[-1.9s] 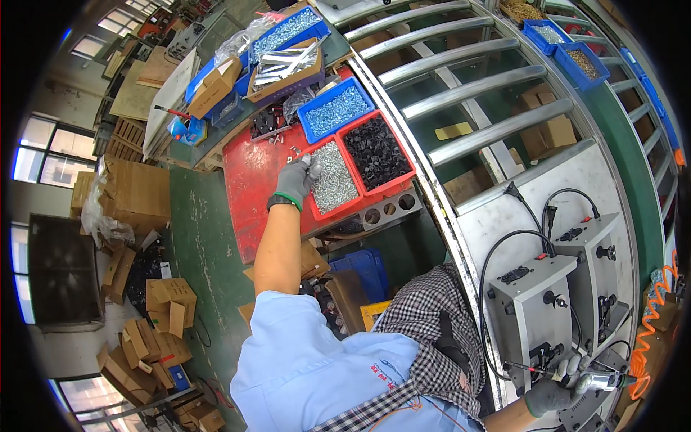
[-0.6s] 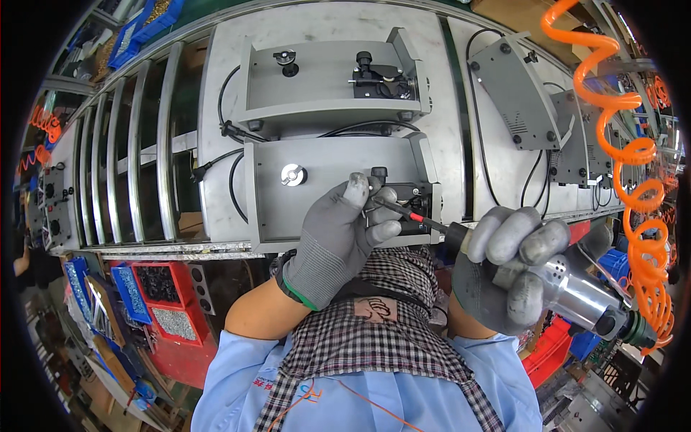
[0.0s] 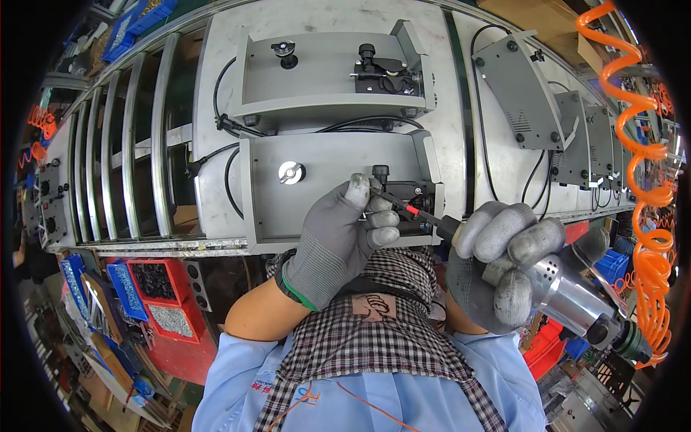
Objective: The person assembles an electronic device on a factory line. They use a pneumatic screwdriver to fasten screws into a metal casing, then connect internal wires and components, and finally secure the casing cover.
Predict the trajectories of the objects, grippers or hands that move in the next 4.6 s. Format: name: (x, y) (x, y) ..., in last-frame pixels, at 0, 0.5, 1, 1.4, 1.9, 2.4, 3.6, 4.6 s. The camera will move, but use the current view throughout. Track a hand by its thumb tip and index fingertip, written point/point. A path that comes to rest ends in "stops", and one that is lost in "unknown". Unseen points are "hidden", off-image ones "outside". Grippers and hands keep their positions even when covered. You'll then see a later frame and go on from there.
silver pneumatic screwdriver: (556, 292) (559, 277) (559, 276) (552, 266) (539, 263) (576, 273) (564, 261) (541, 242)
orange coiled air hose: (646, 173) (631, 196) (625, 169) (632, 138) (613, 122) (648, 170) (648, 178) (623, 118)
small silver screws: (370, 188) (361, 183) hidden hidden hidden hidden (340, 209) hidden
left hand: (351, 174)/(377, 190) (359, 185)/(382, 184) (329, 199)/(346, 177) (320, 195)/(344, 179) (324, 205)/(348, 188) (333, 189)/(357, 195) (333, 209)/(348, 180) (337, 213)/(352, 190)
right hand: (511, 315)/(513, 254) (521, 278)/(587, 193) (512, 260)/(526, 229) (500, 260)/(538, 215) (476, 256)/(550, 201) (533, 268)/(559, 216) (527, 254)/(573, 200) (485, 237)/(529, 181)

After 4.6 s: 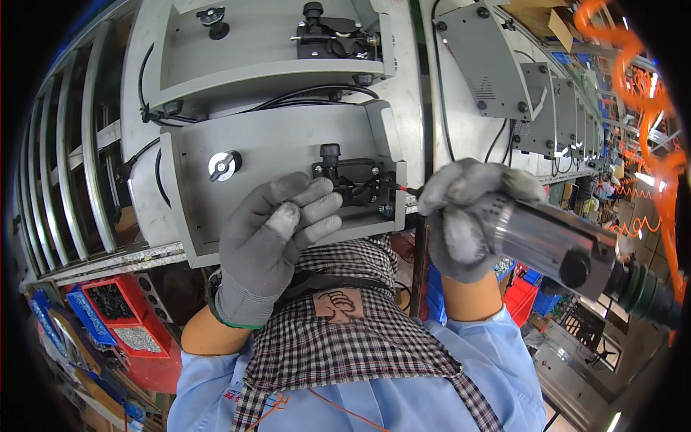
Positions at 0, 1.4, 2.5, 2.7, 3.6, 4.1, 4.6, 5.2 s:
silver pneumatic screwdriver: (534, 238) (570, 304) (627, 90) (575, 37) (542, 9) (531, 15) (557, 3) (552, 4)
orange coiled air hose: (656, 135) (666, 206) hidden hidden hidden hidden hidden hidden
small silver screws: hidden (315, 176) hidden hidden hidden hidden (338, 37) (348, 42)
left hand: (285, 205)/(300, 173) (287, 163)/(320, 167) (297, 64)/(317, 53) outside outside (339, 5)/(333, 5) (345, 47)/(342, 35) (340, 49)/(341, 37)
right hand: (469, 230)/(522, 167) (526, 337)/(530, 252) (582, 76)/(563, 38) (514, 12)/outside (474, 2)/outside (456, 18)/outside outside (513, 6)/outside

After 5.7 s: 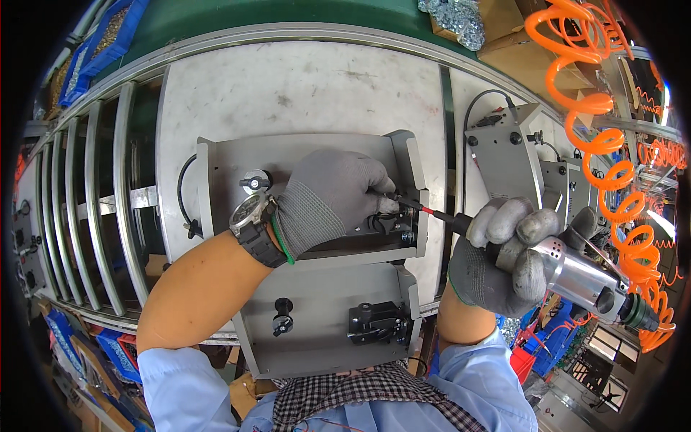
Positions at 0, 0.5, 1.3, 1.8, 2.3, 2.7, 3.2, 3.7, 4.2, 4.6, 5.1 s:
silver pneumatic screwdriver: (567, 272) (572, 254) (563, 257) (559, 239) (592, 234) (126, 401) hidden hidden hidden hidden hidden
gray metal device casing: (326, 318) (326, 318) (326, 318) (326, 318) (326, 318) (326, 318) (326, 318) (326, 318) (326, 318) (326, 318) (333, 303)
gray metal device casing: (311, 198) (311, 198) (311, 198) (311, 198) (311, 198) (311, 198) (390, 114) (330, 165) (317, 128) (324, 125) (323, 129)
orange coiled air hose: (602, 157) (606, 168) (610, 111) (602, 101) (651, 163) hidden (215, 293) (123, 275) stops
left hand: (390, 207)/(381, 189) (385, 207)/(390, 183) (377, 171)/(378, 162) (380, 174)/(380, 165) (398, 197)/(405, 137) (131, 399)/(111, 382) (222, 341)/(210, 339) (202, 230)/(165, 221) (233, 196)/(207, 172) (232, 191)/(202, 171) (248, 284)/(234, 268)
right hand: (531, 273)/(534, 231) (542, 257)/(552, 209) (520, 260)/(561, 194) (527, 239)/(558, 163) (510, 202)/(526, 187) (303, 307)/(225, 286) (390, 100)/(385, 75) (314, 156)/(312, 126) (327, 136)/(318, 128) (320, 163)/(313, 156) (316, 274)/(316, 236)

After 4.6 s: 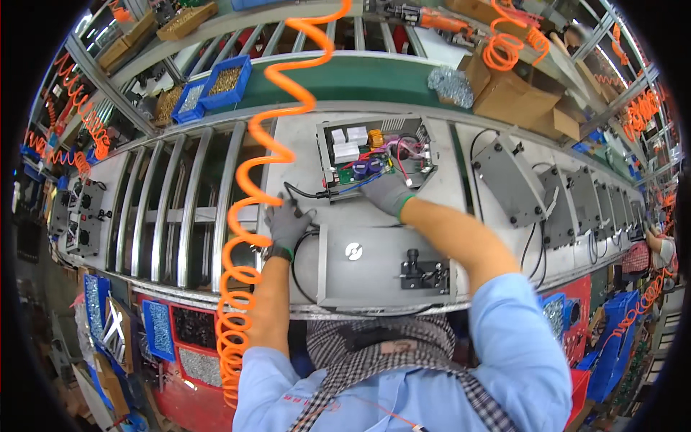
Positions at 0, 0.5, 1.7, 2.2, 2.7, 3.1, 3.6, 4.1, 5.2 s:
gray metal device casing: (376, 154) (376, 153) (372, 161) (374, 156) (364, 165) (369, 161) (367, 162) (369, 165) (381, 148)
left hand: (309, 211)/(288, 197) (312, 282)/(302, 269) (368, 157)/(372, 154) (408, 129)/(408, 124) (397, 157)/(392, 154) (399, 157)/(396, 155) (402, 162)/(402, 161) (407, 168)/(409, 167) (351, 186)/(356, 173)
right hand: (374, 187)/(369, 185) (372, 253)/(372, 231) (410, 121)/(407, 122) (407, 114)/(406, 104) (416, 136)/(416, 125) (419, 133)/(419, 123) (419, 133)/(419, 123) (421, 135)/(422, 126) (397, 211)/(388, 196)

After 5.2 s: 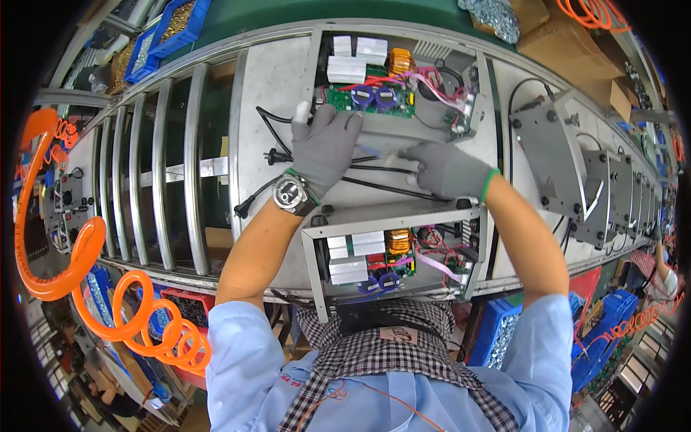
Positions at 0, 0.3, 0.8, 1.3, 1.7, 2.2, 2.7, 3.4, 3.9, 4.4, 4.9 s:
gray metal device casing: (397, 86) (397, 86) (397, 86) (397, 86) (397, 86) (397, 86) (397, 86) (397, 86) (397, 86) (397, 86) (378, 93)
blue wire with terminal: (367, 149) (367, 149) (361, 143) (356, 138) (354, 136) (369, 146) (370, 150) (326, 148) (283, 147) (302, 140) (320, 135)
left hand: (349, 141)/(355, 124) (314, 190)/(302, 165) (313, 141)/(305, 132) (331, 142)/(323, 137) (358, 139)/(366, 153) (367, 161)/(365, 164) (370, 173)/(367, 168) (321, 173)/(327, 173) (281, 162)/(272, 147) (286, 150)/(286, 148) (285, 136)/(267, 116)
right hand: (410, 177)/(400, 152) (344, 175)/(329, 165) (323, 133)/(320, 144) (337, 129)/(346, 129) (365, 122)/(366, 114) (370, 120)/(375, 114) (375, 121)/(381, 117) (347, 155)/(334, 150) (301, 151)/(291, 136) (333, 147)/(330, 139) (328, 123)/(335, 120)

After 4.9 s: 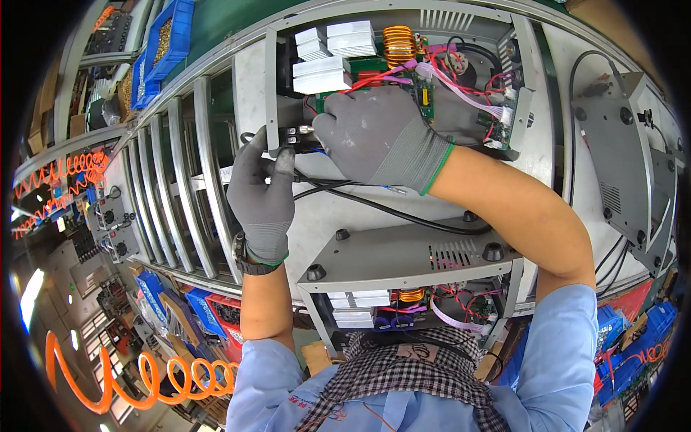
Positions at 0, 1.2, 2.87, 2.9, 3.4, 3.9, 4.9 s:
gray metal device casing: (399, 81) (405, 76) (403, 68) (404, 69) (400, 69) (401, 65) (413, 73)
blue wire with terminal: (324, 152) (324, 153) (307, 153) (307, 154) (302, 156) (288, 176) (288, 176)
red wire with pink terminal: (383, 76) (383, 76) (383, 76) (383, 76) (383, 76) (395, 87) (381, 84)
left hand: (288, 153)/(267, 132) (284, 167)/(287, 161) (314, 148)/(299, 133) (314, 147)/(299, 132) (311, 151)/(297, 146) (322, 151)/(309, 142) (327, 152)/(316, 133)
right hand: (332, 135)/(340, 130) (353, 160)/(341, 149) (354, 142)/(343, 132) (354, 141)/(344, 131) (353, 146)/(349, 138) (427, 89)/(425, 80) (355, 95)/(358, 87)

